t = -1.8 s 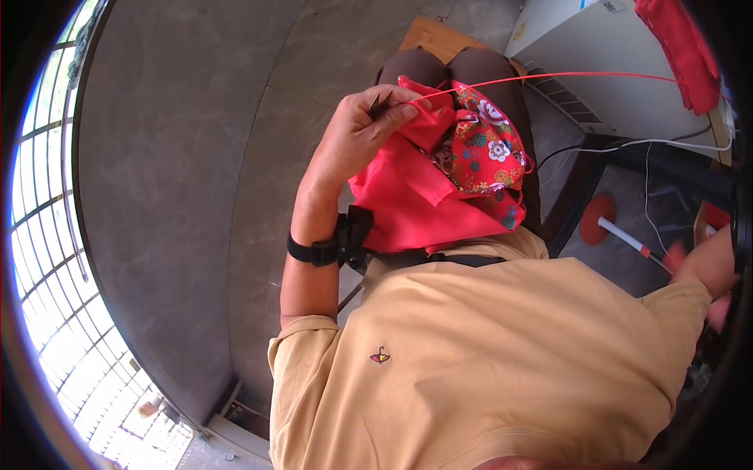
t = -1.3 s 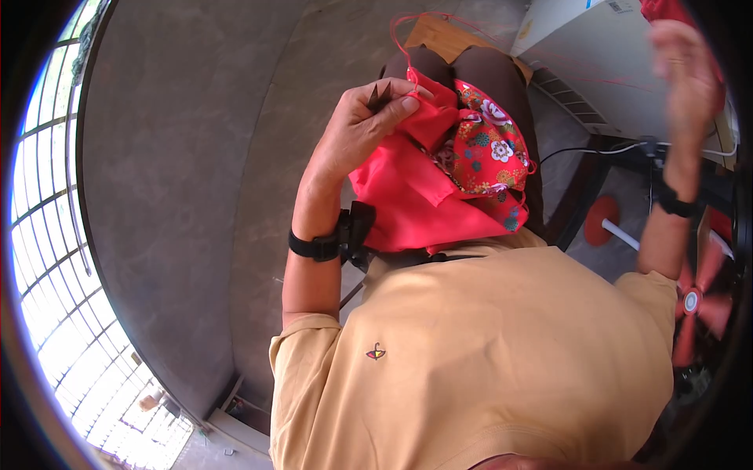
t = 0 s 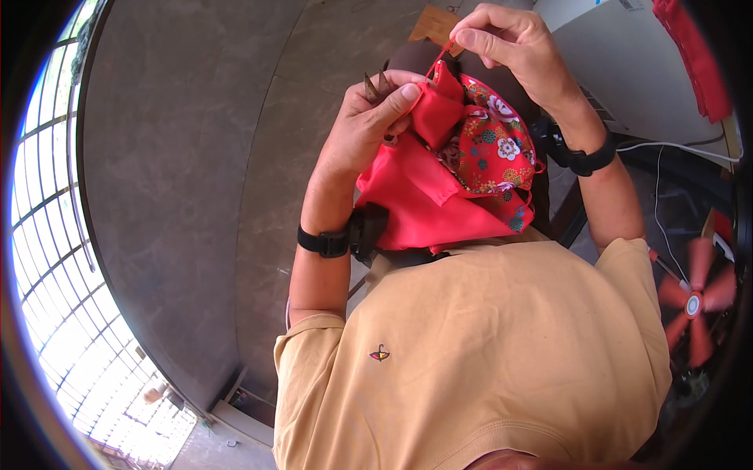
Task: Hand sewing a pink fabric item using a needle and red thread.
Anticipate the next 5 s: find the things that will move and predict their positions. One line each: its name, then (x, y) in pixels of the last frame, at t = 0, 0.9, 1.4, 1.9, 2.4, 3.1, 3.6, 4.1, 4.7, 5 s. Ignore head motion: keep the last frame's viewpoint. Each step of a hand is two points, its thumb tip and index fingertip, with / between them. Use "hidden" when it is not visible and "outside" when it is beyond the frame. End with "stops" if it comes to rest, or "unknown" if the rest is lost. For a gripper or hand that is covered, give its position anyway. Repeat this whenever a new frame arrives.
pink garment with floral lining: (451, 172) (444, 190) (452, 187) (457, 183) (456, 179) (455, 176) (447, 186) stops
small dark thread snips: (376, 90) (397, 100) (400, 110) (393, 125) (422, 121) (398, 133) (429, 120) (439, 134) (413, 140) (413, 148)
needle with red thread: (445, 49) (453, 125) (465, 86) (463, 88) (453, 92) (469, 96) (476, 155) (459, 177) (484, 114) (459, 136)
left hand: (411, 83)/(425, 88) (442, 98)/(449, 104) (447, 112)/(449, 111) (438, 112)/(429, 106) (451, 107)/(438, 102) (446, 126)/(447, 125) (460, 105)/(483, 133) (459, 136)/(464, 135) (436, 130)/(452, 152) (436, 138)/(446, 153)
right hand: (455, 36)/(451, 24) (449, 136)/(454, 135) (470, 107)/(467, 106) (470, 97)/(465, 95) (460, 94)/(443, 95) (481, 96)/(479, 97) (490, 180)/(494, 176) (468, 194)/(469, 188) (511, 104)/(510, 98) (470, 144)/(473, 137)

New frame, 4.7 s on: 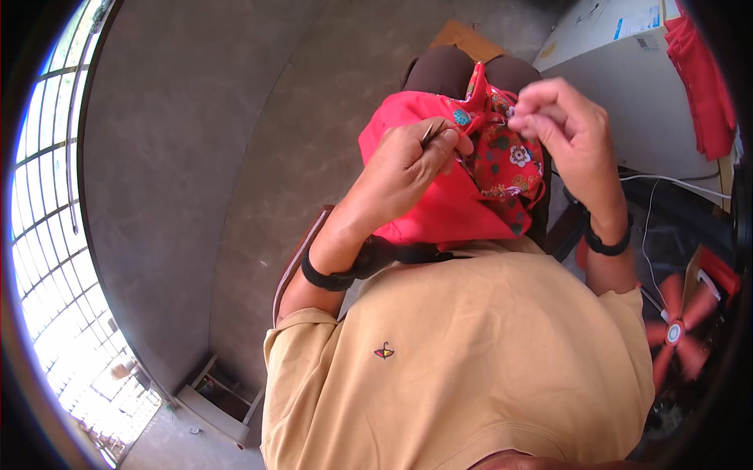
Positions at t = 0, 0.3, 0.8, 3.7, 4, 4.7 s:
small dark thread snips: (431, 135) (430, 142) (421, 149) (425, 130) (433, 129) (435, 137)
needle with red thread: (500, 120) (474, 138) (462, 144) hidden (484, 122) (487, 105)
left hand: (455, 129)/(465, 152) (455, 135)/(459, 152) (448, 149)/(451, 154) (464, 129)/(467, 141) (471, 125)/(479, 140) (474, 135)/(486, 137)
right hand: (526, 115)/(526, 109) (483, 146)/(487, 140) (469, 136)/(465, 127) unknown

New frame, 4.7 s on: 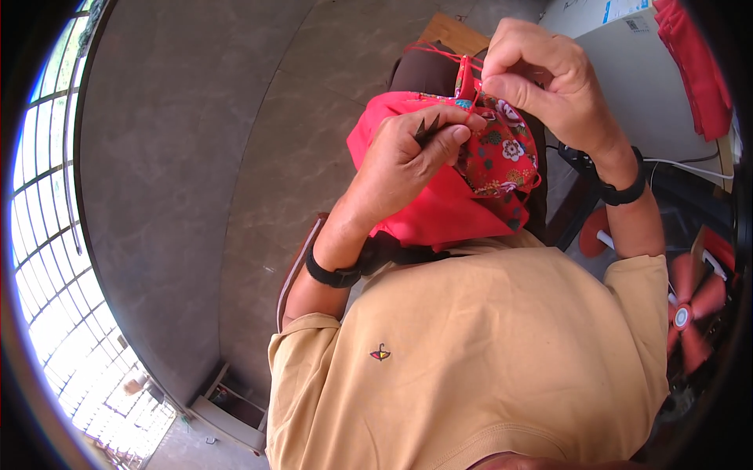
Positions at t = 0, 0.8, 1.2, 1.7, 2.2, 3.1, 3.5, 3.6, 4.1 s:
pink garment with floral lining: (449, 174) (450, 173) (451, 201) (448, 152) (455, 151) (464, 159) stops
small dark thread snips: (426, 132) (416, 124) (468, 140) (487, 187) (466, 187) (534, 204) stops
needle with red thread: (475, 96) (456, 72) (537, 190) (508, 170) (531, 182) (542, 191) stops
left hand: (465, 127)/(477, 128) (451, 119)/(460, 127) (506, 143)/(517, 159) (512, 193)/(515, 196) (491, 199)/(499, 173) (537, 217)/(539, 194) (536, 216)/(538, 199) stops
right hand: (487, 87)/(496, 84) (465, 42)/(479, 46) (541, 199)/(549, 198) (523, 159)/(505, 166) (537, 187)/(534, 193) (547, 203)/(553, 203) (542, 202)/(550, 204) (539, 201)/(547, 205) (538, 198)/(542, 200)

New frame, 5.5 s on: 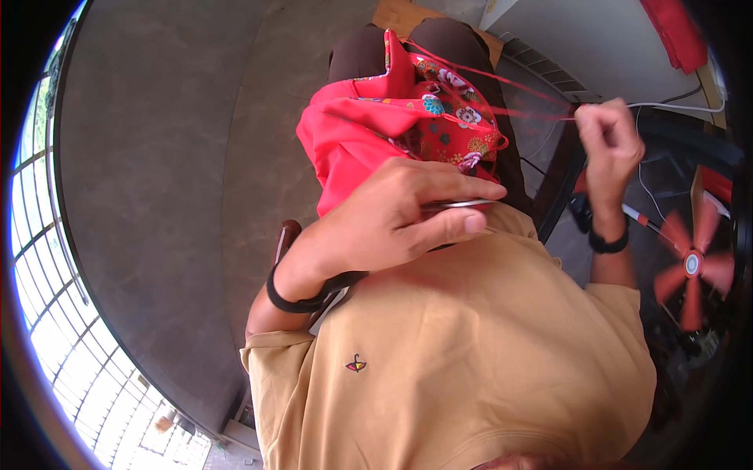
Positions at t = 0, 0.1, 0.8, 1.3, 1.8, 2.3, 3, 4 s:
pink garment with floral lining: (400, 135) (400, 135) (411, 156) (415, 164) (417, 164) (420, 163) stops
small dark thread snips: (456, 204) (339, 157) (369, 74) (373, 90) (376, 90) (382, 91) (391, 99) (385, 90)
needle with red thread: (541, 106) (568, 56) (458, 53) (430, 75) (432, 78) (433, 77) (438, 82) (432, 78)
left hand: (482, 221)/(500, 194) (404, 160)/(420, 135) (404, 67)/(410, 55) (411, 77)/(414, 69) (417, 79)/(418, 69) (420, 82)/(421, 72) (430, 93)/(429, 83) (431, 87)/(427, 81)
right hand: (584, 109)/(581, 112) (612, 76)/(614, 75) (459, 53)/(471, 49) (436, 84)/(436, 75) (441, 85)/(443, 82) (441, 83)/(446, 84) (445, 79)/(455, 86) (444, 70)/(455, 72)

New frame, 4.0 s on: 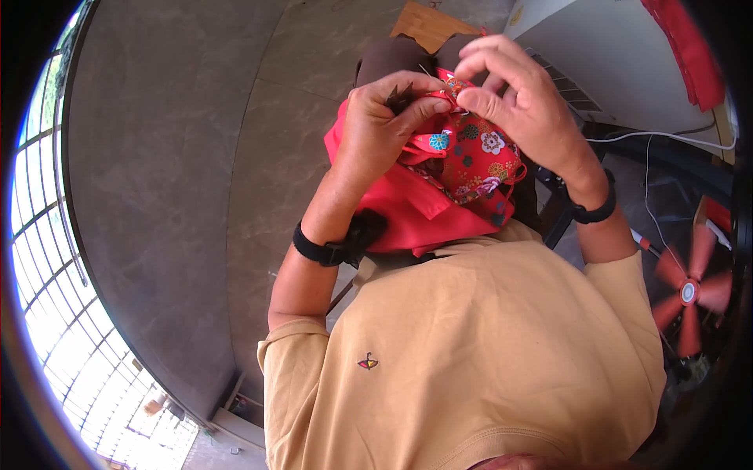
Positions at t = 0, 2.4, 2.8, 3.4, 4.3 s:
pink garment with floral lining: (432, 174) (430, 161) (420, 157) (418, 164) (418, 170)
small dark thread snips: (399, 100) (364, 50) (351, 54) (353, 54) (369, 81)
needle with red thread: (445, 92) hidden hidden (433, 76) (415, 62)
left hand: (444, 101)/(440, 94) (400, 55)/(413, 54) (387, 50)/(393, 48) (400, 54)/(397, 55) (413, 73)/(415, 76)

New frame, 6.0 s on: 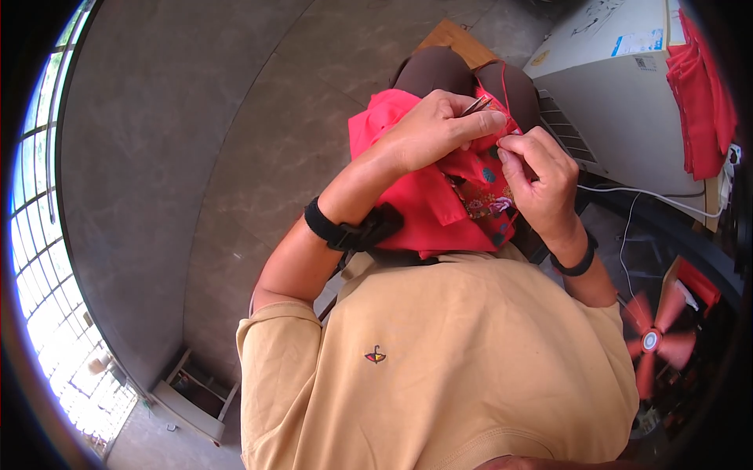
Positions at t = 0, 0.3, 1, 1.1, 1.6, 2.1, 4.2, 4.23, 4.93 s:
small dark thread snips: (474, 108) (474, 113) (466, 101) (462, 101) (461, 106) (462, 106) (445, 108) (445, 108) (448, 114)
needle with red thread: (506, 117) (506, 116) (513, 109) (509, 111) (505, 109) (502, 119) (496, 117) stops
left hand: (500, 119)/(496, 135) (505, 131)/(499, 136) (502, 119)/(498, 127) (500, 115)/(495, 123) (500, 116)/(498, 121) (500, 118)/(496, 125) (487, 123)/(480, 127) stops
right hand: (505, 147)/(505, 143) (503, 150)/(506, 150) (522, 121)/(530, 121) (507, 138)/(516, 138) (480, 137)/(485, 142) (474, 155)/(481, 158) (512, 133)/(517, 128) (511, 133)/(516, 127) (499, 124)/(487, 110)

